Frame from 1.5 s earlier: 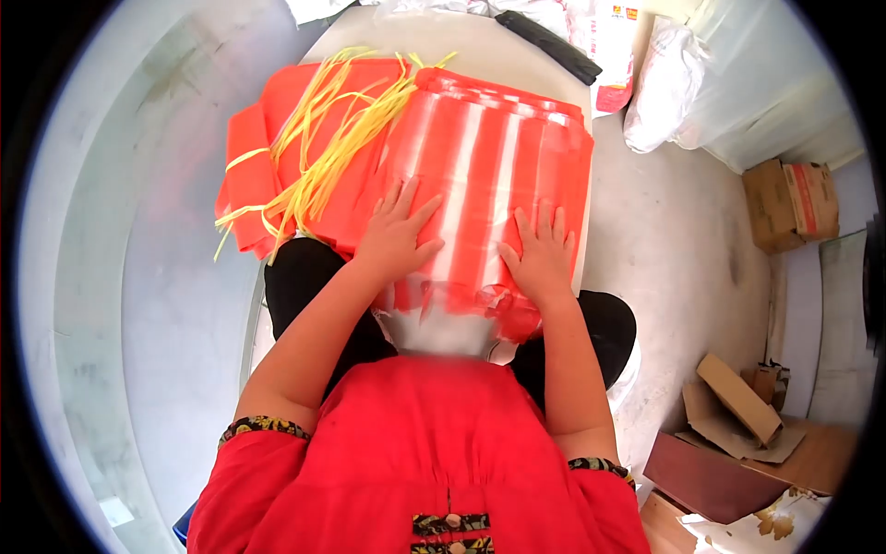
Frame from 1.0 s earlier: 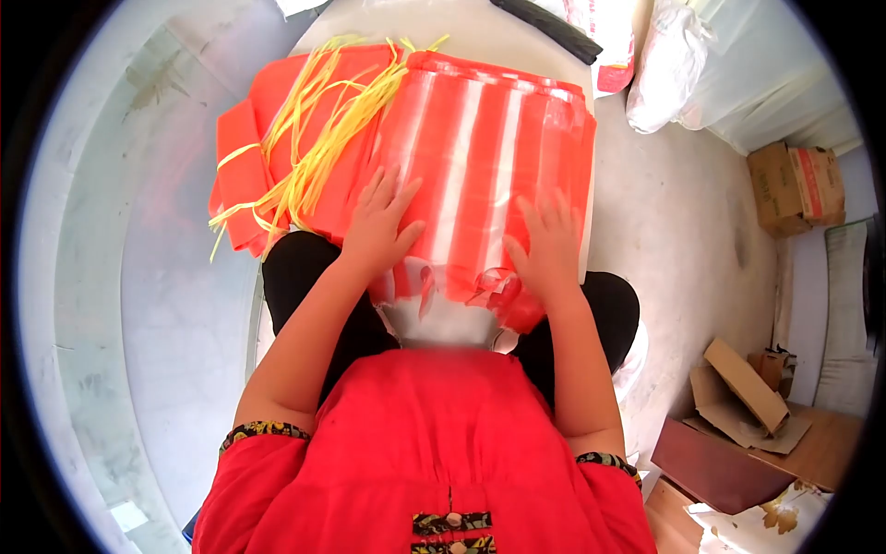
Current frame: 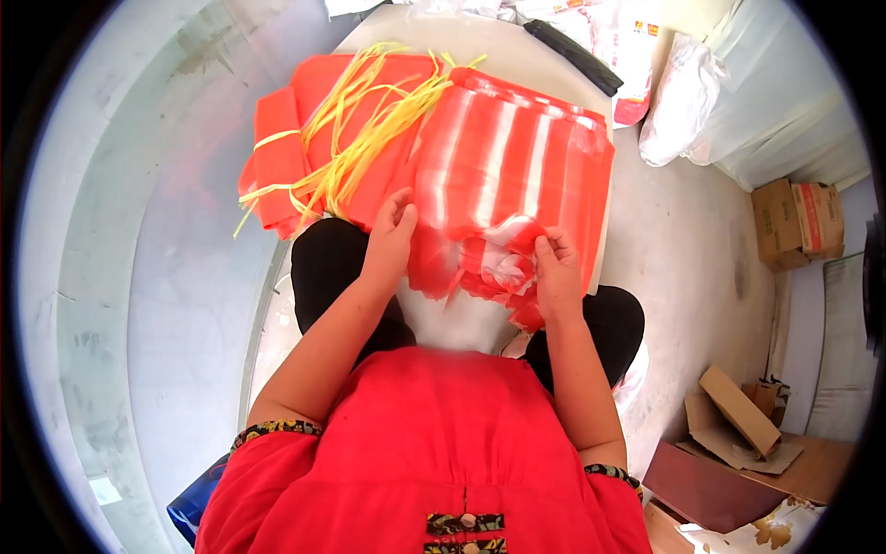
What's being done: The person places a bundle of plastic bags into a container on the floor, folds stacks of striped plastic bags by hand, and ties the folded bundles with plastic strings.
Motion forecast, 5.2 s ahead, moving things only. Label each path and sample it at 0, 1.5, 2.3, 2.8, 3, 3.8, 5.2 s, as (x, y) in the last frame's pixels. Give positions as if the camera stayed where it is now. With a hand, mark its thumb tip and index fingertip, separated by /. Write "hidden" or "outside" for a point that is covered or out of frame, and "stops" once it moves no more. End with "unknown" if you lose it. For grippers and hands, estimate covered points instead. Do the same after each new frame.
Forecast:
red-and-white striped plastic bag bundle: (501, 191) (520, 208) (522, 204) (529, 204) (534, 206) (518, 200) (521, 194)
left hand: (410, 205)/(410, 191) (472, 248)/(480, 218) (495, 271)/(505, 251) (490, 239)/(494, 246) (494, 251)/(499, 248) (477, 276)/(508, 269) (493, 258)/(497, 235)
right hand: (537, 238)/(533, 235) (509, 301)/(510, 298) (539, 262)/(539, 252) (594, 253)/(602, 240) (571, 278)/(597, 251) (533, 234)/(522, 225) (516, 275)/(516, 253)

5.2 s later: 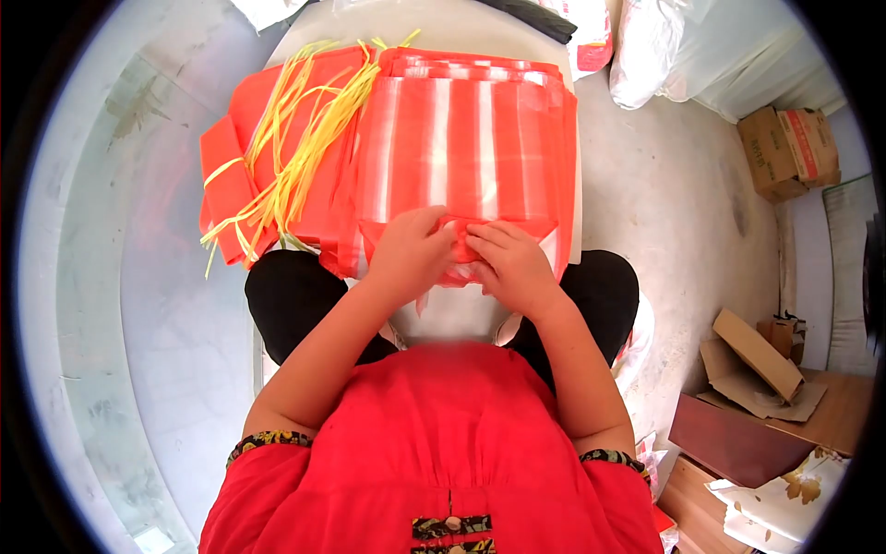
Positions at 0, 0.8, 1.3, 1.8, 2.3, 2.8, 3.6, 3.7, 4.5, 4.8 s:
red-and-white striped plastic bag bundle: (464, 173) (453, 167) (455, 176) (468, 177) (468, 176) (461, 174) (456, 184) stops
left hand: (449, 248)/(449, 222) (420, 256)/(427, 241) (390, 217)/(384, 206) (385, 219)/(378, 210) (377, 243)/(393, 208) (374, 235)/(391, 212) (374, 181)/(366, 188) (378, 180)/(369, 188) (409, 234)/(427, 186) (398, 221)/(419, 180)
right hand: (477, 262)/(472, 238) (486, 253)/(482, 242) (489, 207)/(498, 210) (539, 234)/(537, 218) (538, 252)/(525, 223) (536, 243)/(526, 215) (545, 183)/(548, 176) (549, 185)/(550, 185) (494, 241)/(490, 195) (509, 228)/(504, 193)

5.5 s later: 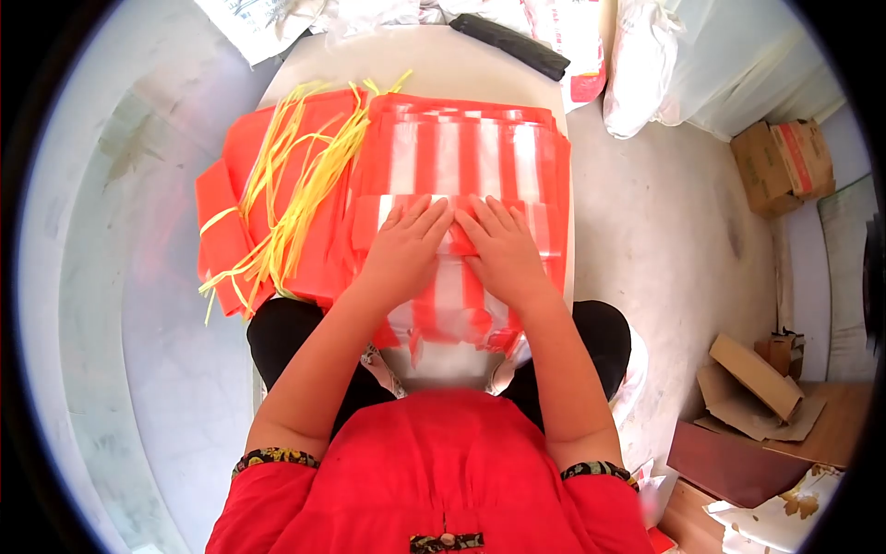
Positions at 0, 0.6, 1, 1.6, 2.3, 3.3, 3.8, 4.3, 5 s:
red-and-white striped plastic bag bundle: (454, 227) (483, 222) (473, 262) (490, 249) (473, 265) (466, 249) stops
left hand: (429, 250)/(449, 211) (404, 255)/(413, 233) (405, 282)/(413, 253) (436, 289)/(445, 241) (405, 292)/(416, 253) (371, 264)/(377, 237) (368, 261)/(374, 235) (369, 253)/(372, 233) (374, 263)/(374, 239)
right hand: (472, 249)/(464, 214) (571, 212)/(562, 184) (516, 290)/(515, 269) (503, 272)/(500, 245) (538, 206)/(534, 201) (553, 194)/(553, 172) (543, 191)/(547, 170) (544, 186)/(545, 181) (547, 183)/(548, 183)

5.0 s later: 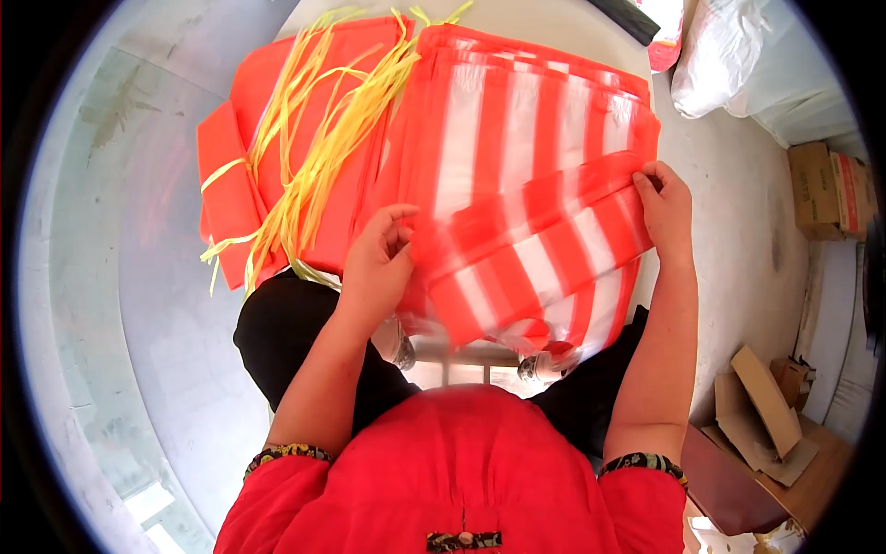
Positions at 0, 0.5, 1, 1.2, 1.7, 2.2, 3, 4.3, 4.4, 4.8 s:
red-and-white striped plastic bag bundle: (533, 245) (531, 245) (533, 238) (539, 235) (558, 232) (537, 219) (577, 237) (599, 248) (600, 240) (593, 227)
left hand: (415, 246)/(418, 214) (411, 251)/(415, 219) (489, 320)/(502, 272) (487, 318)/(505, 266) (443, 259)/(452, 227) (475, 269)/(489, 224) (493, 289)/(513, 232) (559, 311)/(602, 249) (547, 311)/(594, 259) (537, 314)/(586, 282)
right hand: (638, 173)/(638, 172) (638, 173)/(638, 174) (584, 253)/(575, 220) (606, 278)/(586, 229) (644, 202)/(656, 178) (595, 222)/(575, 194) (638, 230)/(643, 207) (630, 202)/(625, 186) (635, 193)/(628, 181) (654, 155)/(646, 143)

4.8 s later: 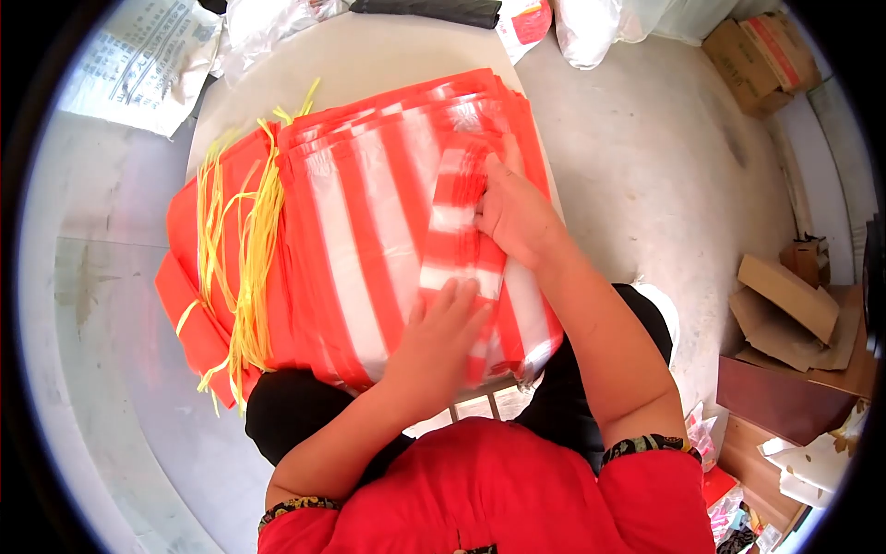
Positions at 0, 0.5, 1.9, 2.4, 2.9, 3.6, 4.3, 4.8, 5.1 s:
red-and-white striped plastic bag bundle: (465, 249) (463, 255) (445, 270) (430, 263) (434, 263) (431, 272) (491, 266) (444, 280) (445, 288)
yellow plastic string: hidden hidden hidden hidden hidden (365, 231) (411, 245) (382, 264) (379, 265)
left hand: (454, 350)/(488, 301) (463, 370)/(478, 315) (445, 409)/(494, 360) (288, 288)/(265, 270) (262, 290)/(243, 277) (437, 296)/(462, 286) (406, 257)/(425, 222) (442, 275)/(439, 237) (433, 270)/(434, 238)
right hand: (484, 151)/(496, 134) (451, 312)/(420, 268) (459, 272)/(468, 174) (455, 266)/(466, 167) (456, 260)/(471, 163) (445, 248)/(472, 177) (503, 245)/(512, 172) (459, 264)/(478, 176) (465, 241)/(479, 179)

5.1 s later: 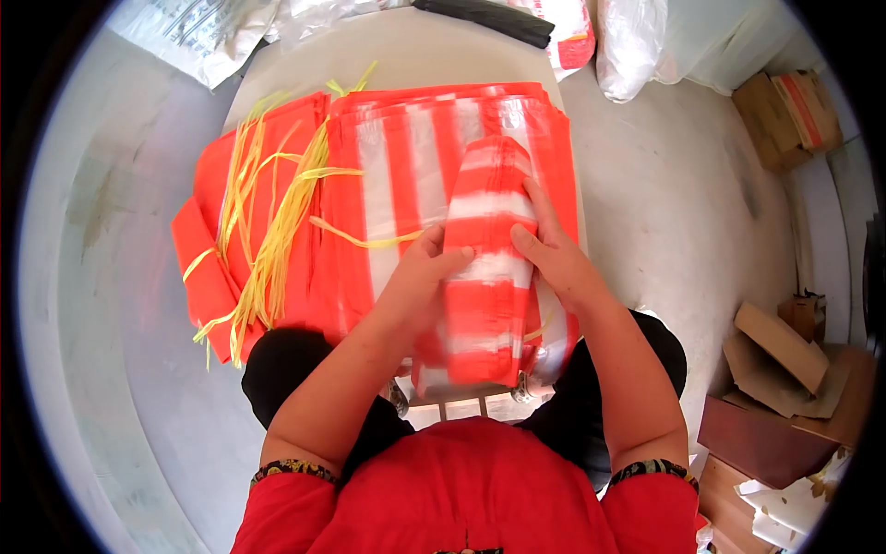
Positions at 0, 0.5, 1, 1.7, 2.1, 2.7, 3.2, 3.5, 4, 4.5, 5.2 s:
red-and-white striped plastic bag bundle: (489, 259) (506, 255) (515, 256) (511, 266) stops
yellow plastic string: (418, 237) (544, 248) (552, 245) (477, 250) (476, 251) (497, 256) (496, 258) (494, 257) (483, 260) (466, 252) (464, 245)
left hand: (471, 248)/(472, 222) (488, 258)/(478, 226) (471, 260)/(464, 222) (485, 300)/(489, 268) (479, 262)/(452, 206) (484, 266)/(481, 260) (476, 262)/(471, 261) (455, 261)/(437, 272) (454, 262)/(440, 274) (459, 252)/(445, 274) (459, 259)/(462, 254)
right hand: (507, 225)/(523, 176) (584, 257)/(584, 254) (584, 236)/(560, 245) (480, 263)/(473, 256) (480, 258)/(478, 248) (515, 248)/(501, 237) (506, 246)/(506, 243) (537, 247)/(543, 251) (502, 254)/(504, 268) (472, 261)/(482, 260) (476, 250)/(478, 241)

